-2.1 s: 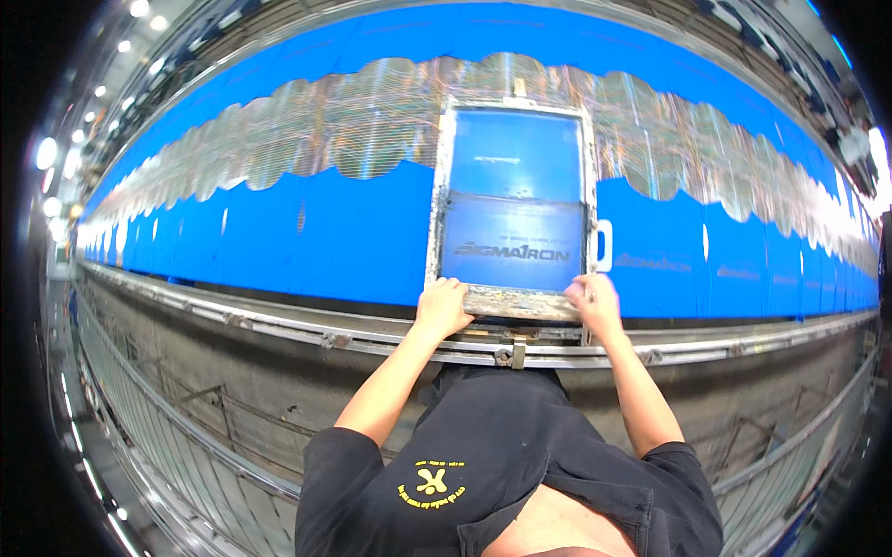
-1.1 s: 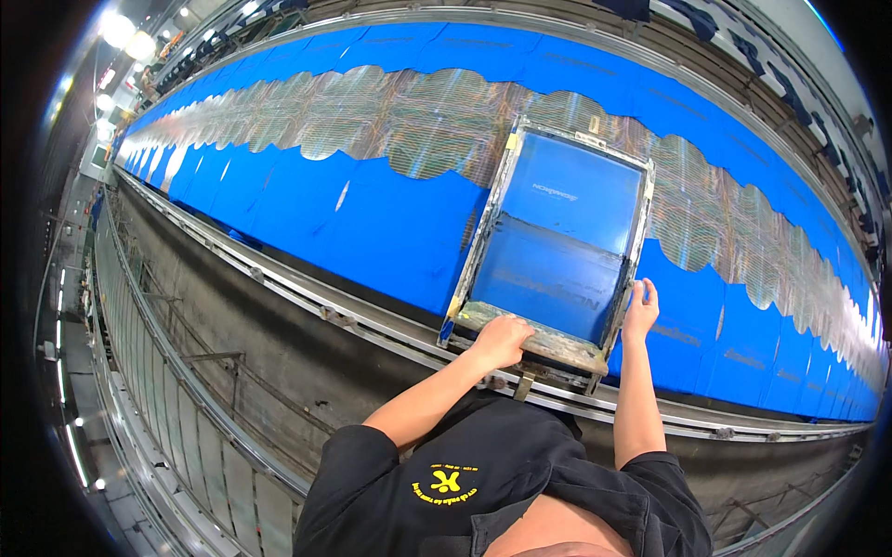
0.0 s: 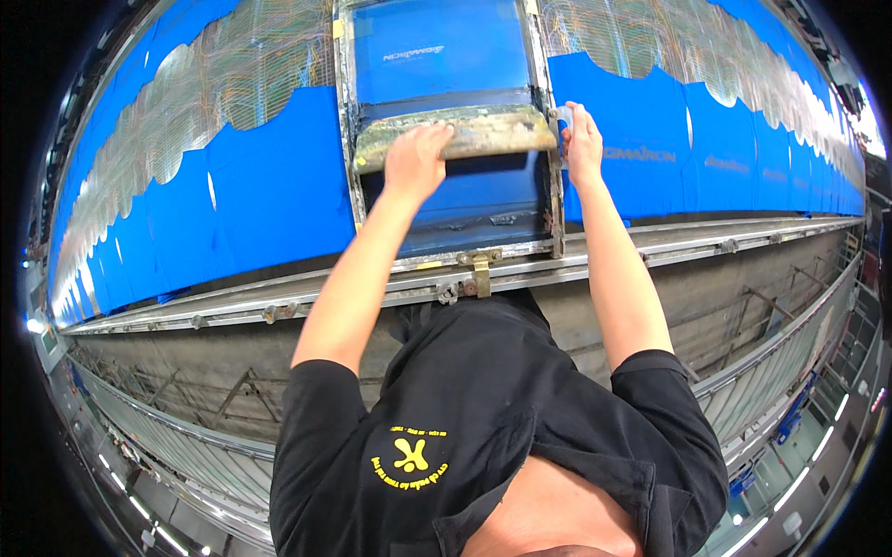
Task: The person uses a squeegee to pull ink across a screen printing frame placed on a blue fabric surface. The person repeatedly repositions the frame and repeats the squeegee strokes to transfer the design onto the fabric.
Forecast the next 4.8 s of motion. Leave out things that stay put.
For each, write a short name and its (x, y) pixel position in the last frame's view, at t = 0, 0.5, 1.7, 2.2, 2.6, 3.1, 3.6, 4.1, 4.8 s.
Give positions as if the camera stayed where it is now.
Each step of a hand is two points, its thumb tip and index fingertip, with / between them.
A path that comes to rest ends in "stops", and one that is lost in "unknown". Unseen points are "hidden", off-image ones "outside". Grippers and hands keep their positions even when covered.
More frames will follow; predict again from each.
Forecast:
wooden squeegee: (454, 138) (454, 172) (450, 101) (444, 137) (455, 223) (428, 108) (440, 111) (464, 220) (450, 116)
left hand: (435, 155)/(448, 129) (438, 188)/(448, 167) (390, 125)/(368, 115) (399, 163)/(373, 146) (396, 248)/(387, 226) (392, 128)/(362, 120) (397, 136)/(365, 126) (409, 248)/(397, 224) (410, 139)/(380, 132)
right hand: (578, 106)/(564, 105) (575, 100)/(559, 100) (502, 102)/(523, 74) (502, 136)/(507, 129) (512, 221)/(515, 219) (484, 114)/(498, 97) (487, 113)/(507, 96) (535, 214)/(533, 213) (501, 119)/(523, 102)

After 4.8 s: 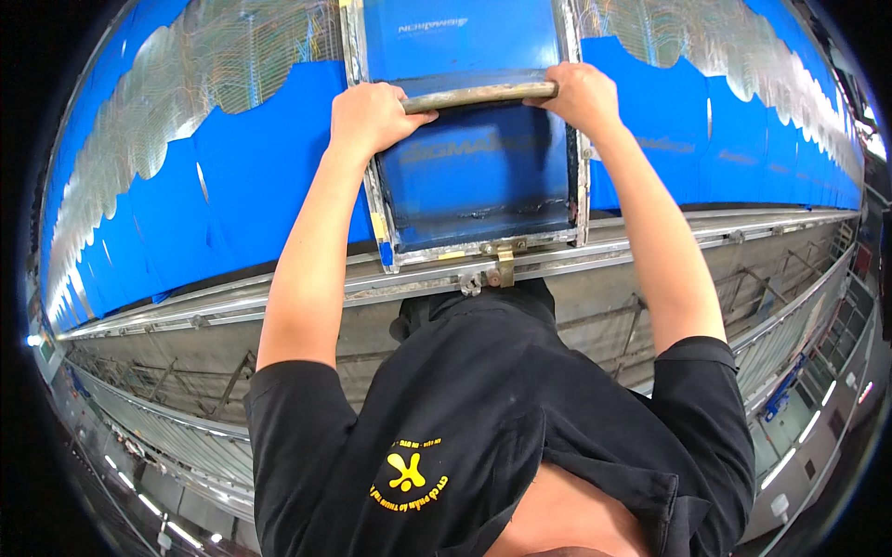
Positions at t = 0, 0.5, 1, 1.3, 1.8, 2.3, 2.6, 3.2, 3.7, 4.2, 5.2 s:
metal screen printing frame: (471, 111) (471, 111) (479, 86) (411, 97) (287, 144) (291, 142) (289, 143) (288, 146) (286, 146) (289, 143) (281, 144)
wooden squeegee: (474, 96) (487, 195) (490, 201) (444, 234) (311, 260) (256, 181) (275, 169) (282, 184) (299, 252) (264, 159) (261, 137)
left hand: (431, 121)/(395, 113) (434, 221)/(417, 195) (467, 216)/(480, 190) (419, 251)/(433, 218) (297, 277)/(301, 248) (236, 202)/(244, 173) (258, 190)/(264, 159) (269, 207)/(274, 179) (286, 274)/(291, 245) (241, 178)/(251, 155) (234, 165)/(215, 164)
right hand: (528, 101)/(551, 85) (558, 194)/(562, 189) (595, 84)/(595, 76) (568, 65)/(572, 58) (403, 95)/(411, 87) (405, 88)/(390, 96) (408, 92)/(393, 100) (394, 90)/(387, 97) (391, 87)/(383, 94) (401, 88)/(385, 99) (306, 135)/(328, 114)

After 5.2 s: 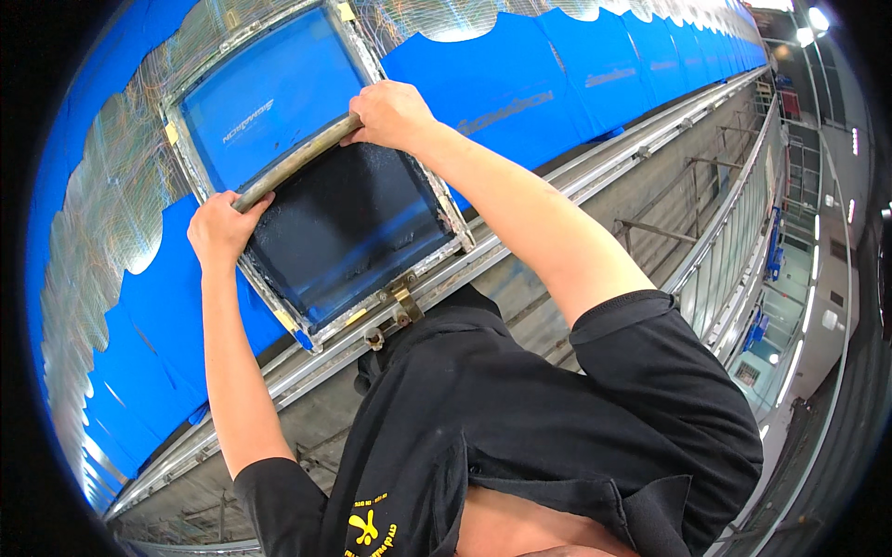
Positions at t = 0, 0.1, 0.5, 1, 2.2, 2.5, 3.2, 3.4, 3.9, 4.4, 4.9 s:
metal screen printing frame: (307, 167) (307, 167) (307, 167) (307, 167) (307, 167) (307, 167) (307, 167) (303, 166) (308, 142) (217, 224) (199, 249)
wooden squeegee: (295, 160) (299, 162) (354, 236) (331, 197) (343, 219) (312, 164) (372, 259) (370, 256) (368, 260) (271, 340) (244, 363)
left hand: (270, 198)/(239, 210) (271, 198)/(241, 210) (318, 282)/(293, 270) (300, 238)/(262, 237) (318, 259)/(276, 267) (283, 200)/(248, 206) (337, 302)/(312, 293) (333, 298)/(310, 286) (369, 280)/(364, 252) (276, 355)/(266, 340) (250, 375)/(240, 353)
right hand: (347, 145)/(364, 120) (348, 145)/(367, 121) (411, 212)/(413, 202) (388, 172)/(404, 154) (397, 196)/(411, 177) (359, 138)/(371, 118) (432, 236)/(427, 224) (413, 238)/(417, 203) (415, 82)/(413, 85) (300, 155)/(304, 145) (267, 187)/(274, 173)

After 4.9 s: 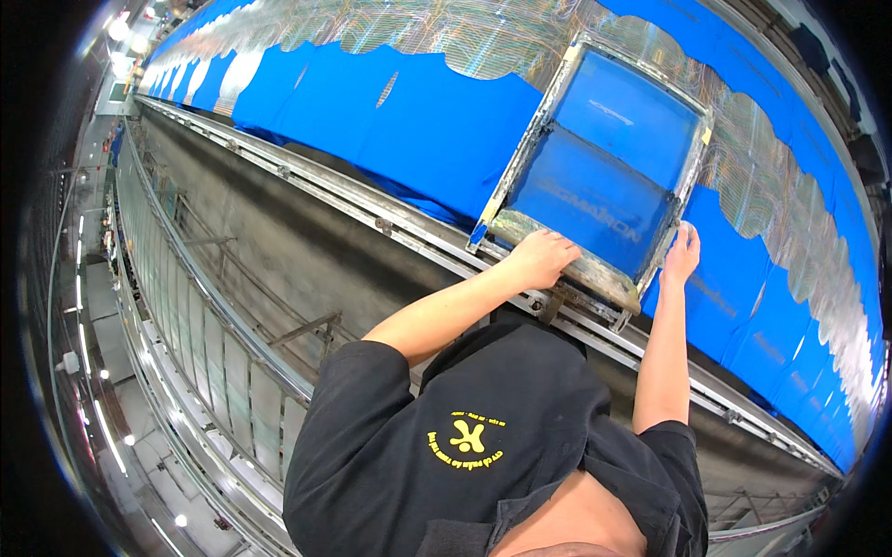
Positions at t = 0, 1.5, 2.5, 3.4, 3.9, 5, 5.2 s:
wooden squeegee: (564, 260) (576, 226) (562, 243) (595, 150) (564, 205) (564, 95) (520, 123)
left hand: (552, 270)/(575, 254) (555, 232)/(577, 221) (542, 243)/(563, 233) (587, 151)/(589, 141) (562, 214)/(558, 196) (555, 124)/(536, 108) (524, 146)/(504, 130)
right hand: (682, 226)/(683, 223) (687, 225)/(672, 228) (686, 221)/(670, 225) (692, 231)/(675, 236) (688, 223)/(671, 229) stops

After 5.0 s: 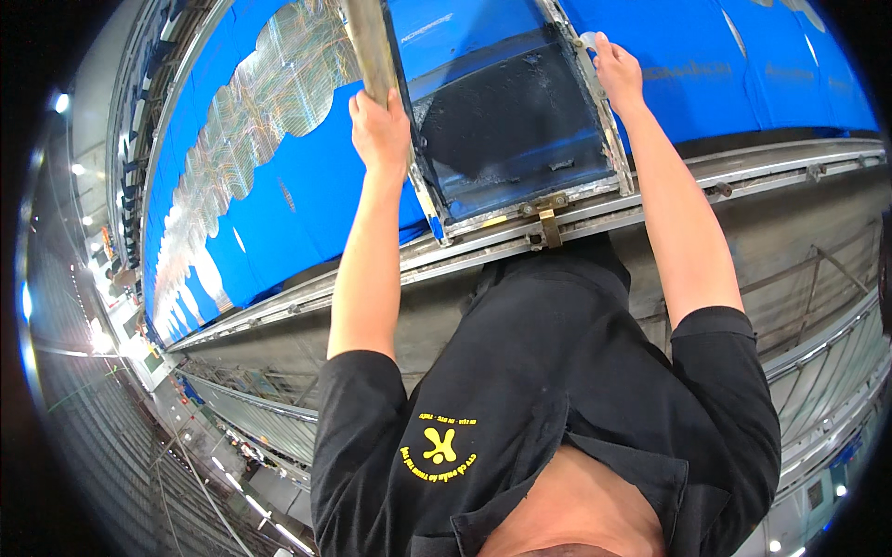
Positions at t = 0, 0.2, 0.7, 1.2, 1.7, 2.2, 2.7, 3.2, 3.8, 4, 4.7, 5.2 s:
wooden squeegee: (374, 63) (372, 120) (429, 110) (476, 104) (474, 60) (473, 60) (478, 58) (495, 97) (521, 163) (511, 150) (491, 75) (524, 170)
left hand: (394, 90)/(370, 96) (394, 132)/(370, 138) (441, 123)/(426, 121) (461, 119)/(466, 97) (464, 72)/(465, 55) (458, 73)/(448, 63) (438, 89)/(413, 83) (459, 129)/(435, 119) (463, 201)/(457, 180) (458, 180)/(444, 164) (439, 104)/(425, 96) (470, 208)/(458, 187)
right hand: (596, 35)/(590, 53) (596, 33)/(589, 48) (596, 32)/(580, 40) (612, 34)/(590, 38) (619, 35)/(600, 57) (610, 38)/(597, 60) (528, 53)/(540, 26) (558, 82)/(559, 75) (581, 149)/(582, 145) (575, 137)/(579, 128) (554, 60)/(556, 49) (592, 162)/(590, 151)

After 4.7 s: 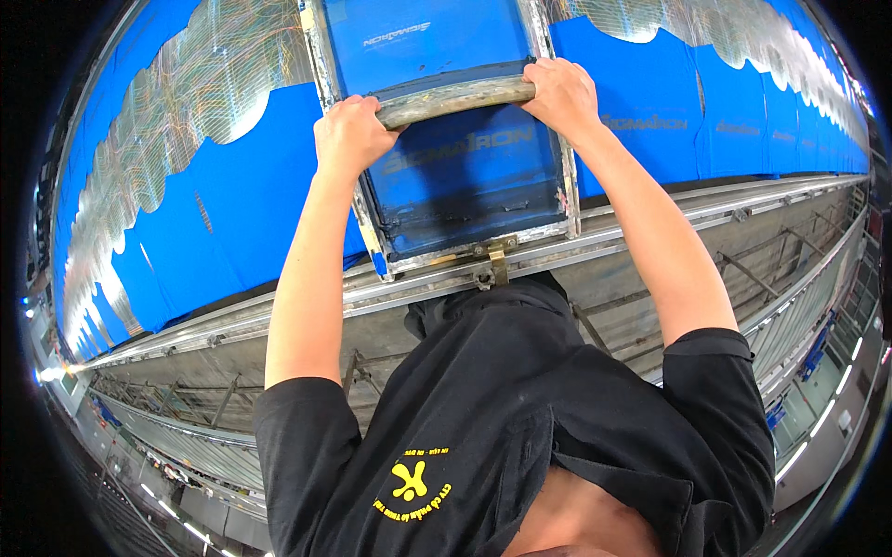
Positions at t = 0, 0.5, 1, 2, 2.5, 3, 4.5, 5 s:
metal screen printing frame: (449, 114) (449, 114) (449, 114) (449, 114) (435, 101) (271, 155) (286, 161) (280, 159)
wooden squeegee: (454, 100) (474, 206) (450, 84) (468, 196) (449, 221) (312, 255) (256, 165) (289, 263)
left hand: (389, 126)/(374, 114) (412, 241)/(401, 219) (392, 113)/(365, 107) (406, 234)/(392, 205) (415, 256)/(424, 226) (294, 277)/(290, 257) (247, 182)/(245, 157) (276, 283)/(278, 261)
right hand: (523, 94)/(530, 83) (541, 201)/(543, 192) (515, 82)/(531, 74) (541, 145)/(550, 125) (536, 61)/(544, 56) (362, 116)/(378, 102) (359, 115)/(373, 106) (351, 108)/(363, 101)

